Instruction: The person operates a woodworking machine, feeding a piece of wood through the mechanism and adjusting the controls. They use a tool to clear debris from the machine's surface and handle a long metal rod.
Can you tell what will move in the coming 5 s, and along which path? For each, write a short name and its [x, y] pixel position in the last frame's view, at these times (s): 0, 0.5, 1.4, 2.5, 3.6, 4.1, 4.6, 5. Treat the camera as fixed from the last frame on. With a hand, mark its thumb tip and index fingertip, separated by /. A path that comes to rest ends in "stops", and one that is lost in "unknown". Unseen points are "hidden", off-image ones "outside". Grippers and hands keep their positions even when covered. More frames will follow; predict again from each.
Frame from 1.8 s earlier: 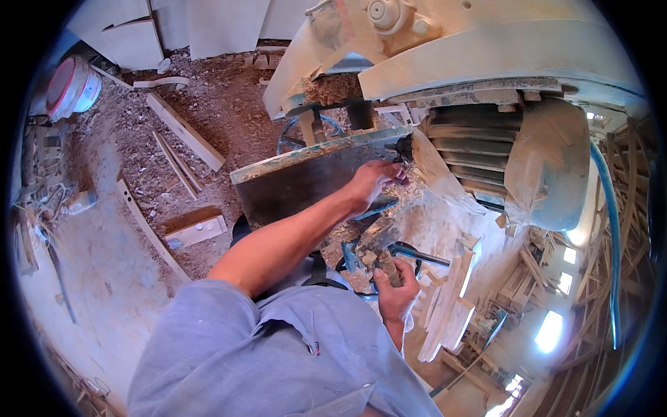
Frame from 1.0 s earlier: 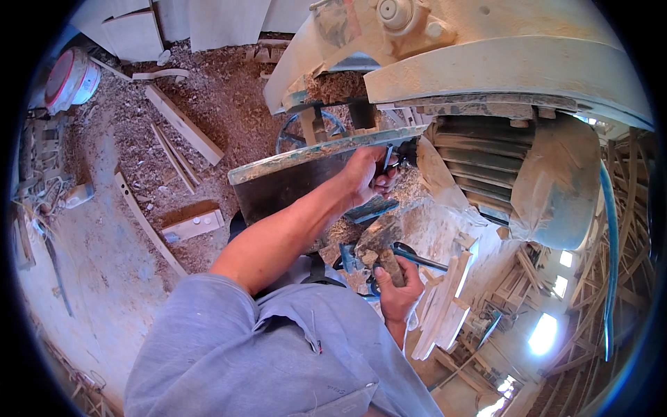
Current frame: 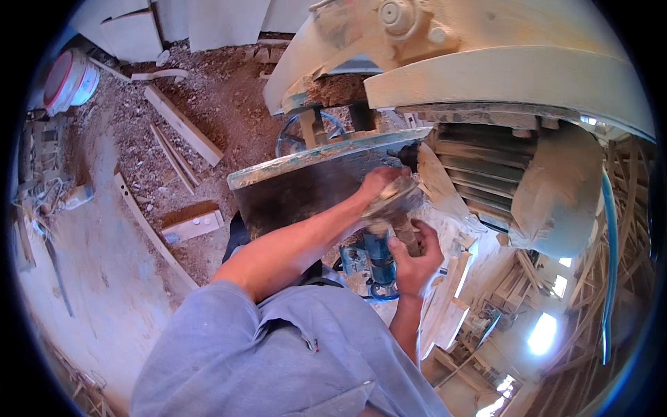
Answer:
wooden-handled hammer: [400, 216] [355, 214] [373, 284] [291, 337] stops
metal T-handle chuck key: hidden hidden [374, 217] [363, 363] [380, 365] [376, 370] [389, 362] [403, 346]
left hand: [404, 171]/[404, 185] [383, 176]/[389, 170] [384, 208]/[377, 215] [377, 368]/[373, 364] outside outside outside [482, 400]/[476, 402]
right hand: [386, 242]/[406, 226] [387, 251]/[409, 236] [385, 327]/[386, 323] [358, 365]/[357, 357] [377, 366]/[378, 364] [372, 372]/[374, 370] [385, 365]/[385, 363] [400, 349]/[399, 347]

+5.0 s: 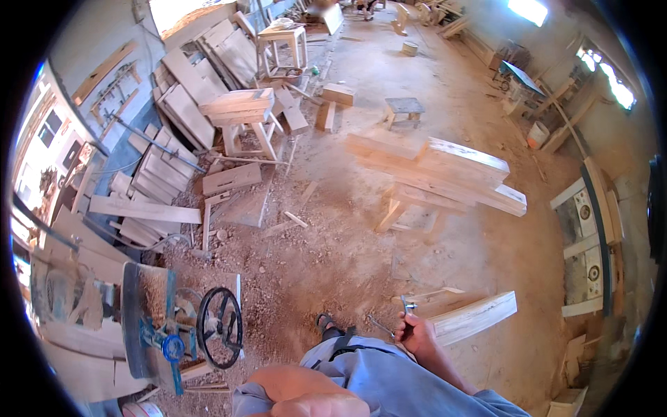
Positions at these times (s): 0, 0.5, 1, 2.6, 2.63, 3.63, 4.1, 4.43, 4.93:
metal T-handle chuck key: [406, 308] [378, 268] [364, 188] [318, 210] [318, 211] [346, 190] [358, 184] [350, 180] [292, 174]
left hand: outside [218, 340]/[193, 281] [372, 67]/[334, 25] [516, 84]/[579, 65] [509, 73]/[558, 32] [358, 29]/outside [329, 29]/[337, 8] [269, 37]/[281, 23] [139, 113]/[139, 108]
right hand: [408, 315]/[401, 316] [378, 274]/[372, 276] [366, 196]/[360, 199] [306, 205]/[310, 209] [308, 205]/[311, 210] [346, 195]/[343, 199] [358, 189]/[353, 194] [351, 185]/[346, 189] [293, 179]/[290, 183]

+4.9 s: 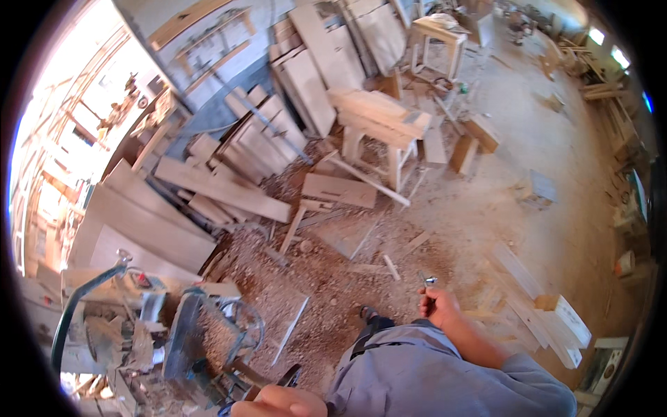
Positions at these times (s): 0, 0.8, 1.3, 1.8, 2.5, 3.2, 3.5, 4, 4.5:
metal T-handle chuck key: [428, 283] [328, 217] [195, 51] hidden hidden hidden hidden hidden hidden
left hand: outside [191, 243]/[181, 227] [212, 124]/[207, 115] [206, 137]/[202, 132] [265, 228]/[268, 236] [409, 368]/[409, 367] [379, 389]/[376, 390] outside [268, 383]/[261, 378]
right hand: [427, 289]/[421, 293] [332, 221]/[329, 227] [199, 48]/[198, 54] [276, 154]/[276, 154] [265, 154]/[266, 155] [270, 327]/[267, 327] [290, 334]/[291, 334] [307, 311]/[308, 309] [333, 317]/[336, 320]

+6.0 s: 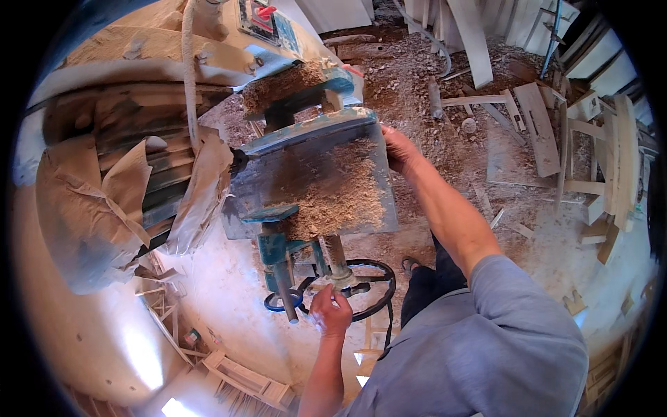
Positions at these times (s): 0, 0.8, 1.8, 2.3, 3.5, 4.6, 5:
sliding metal machine table with blue clamp: [313, 179] [312, 182] [312, 184] [312, 184] [311, 185] [293, 172] [293, 172]
left hand: [336, 293]/[332, 286] [337, 293]/[333, 286] [339, 294]/[336, 287] [339, 294]/[337, 287] [339, 291]/[337, 286] [356, 324]/[351, 320] [367, 338]/[365, 331]
right hand: [368, 132]/[362, 128] [376, 155]/[367, 167] [373, 151]/[367, 158] [375, 154]/[368, 161] [380, 161]/[377, 164] [406, 284]/[402, 282] [360, 301]/[360, 300]

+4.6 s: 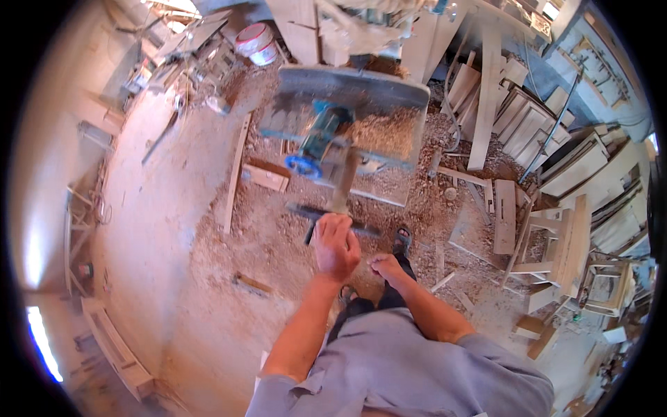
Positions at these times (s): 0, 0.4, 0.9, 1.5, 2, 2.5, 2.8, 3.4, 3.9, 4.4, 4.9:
large black handwheel: [339, 221] [339, 221] [333, 226] [333, 236] [337, 229] [335, 228] [335, 228] [337, 228] [336, 227] [334, 224] [331, 230]
left hand: [349, 235]/[349, 225] [321, 298]/[321, 290] [292, 268]/[291, 262] [259, 201]/[261, 194] [251, 187]/[254, 184] [281, 108]/[273, 103] [281, 107]/[273, 101] [281, 108]/[275, 104] [280, 104]/[272, 102] stops
right hand: [372, 267]/[368, 265] [327, 259]/[326, 260] [339, 242]/[342, 243] [319, 237]/[326, 235] [347, 245]/[349, 248] [330, 246]/[341, 240] [334, 243]/[346, 243] [340, 241]/[343, 243] [344, 242]/[347, 244] [310, 228]/[311, 235] [337, 237]/[341, 242]

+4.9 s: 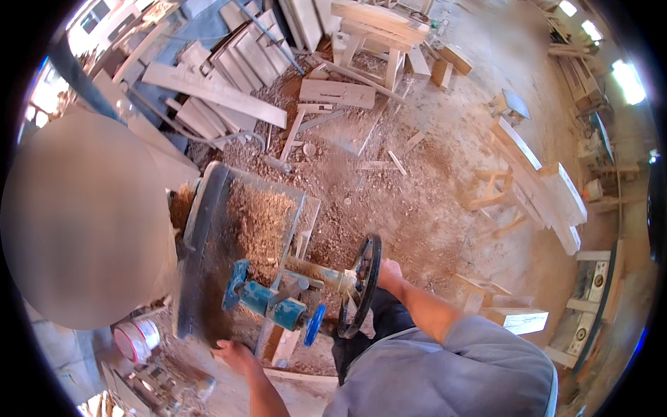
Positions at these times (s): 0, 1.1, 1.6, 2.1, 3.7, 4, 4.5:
large black handwheel: [361, 286] [365, 279] [360, 279] [360, 275] [382, 263] [378, 262] [361, 287]
sliding metal machine table with blue clamp: [240, 259] [230, 268] [233, 262] [233, 262] [229, 276] [229, 276] [235, 278]
right hand: [365, 277]/[369, 272] [377, 291]/[374, 285] [368, 266]/[375, 263] [363, 295]/[370, 291] [375, 257]/[373, 254] [390, 254]/[387, 246] [381, 248]/[377, 256]

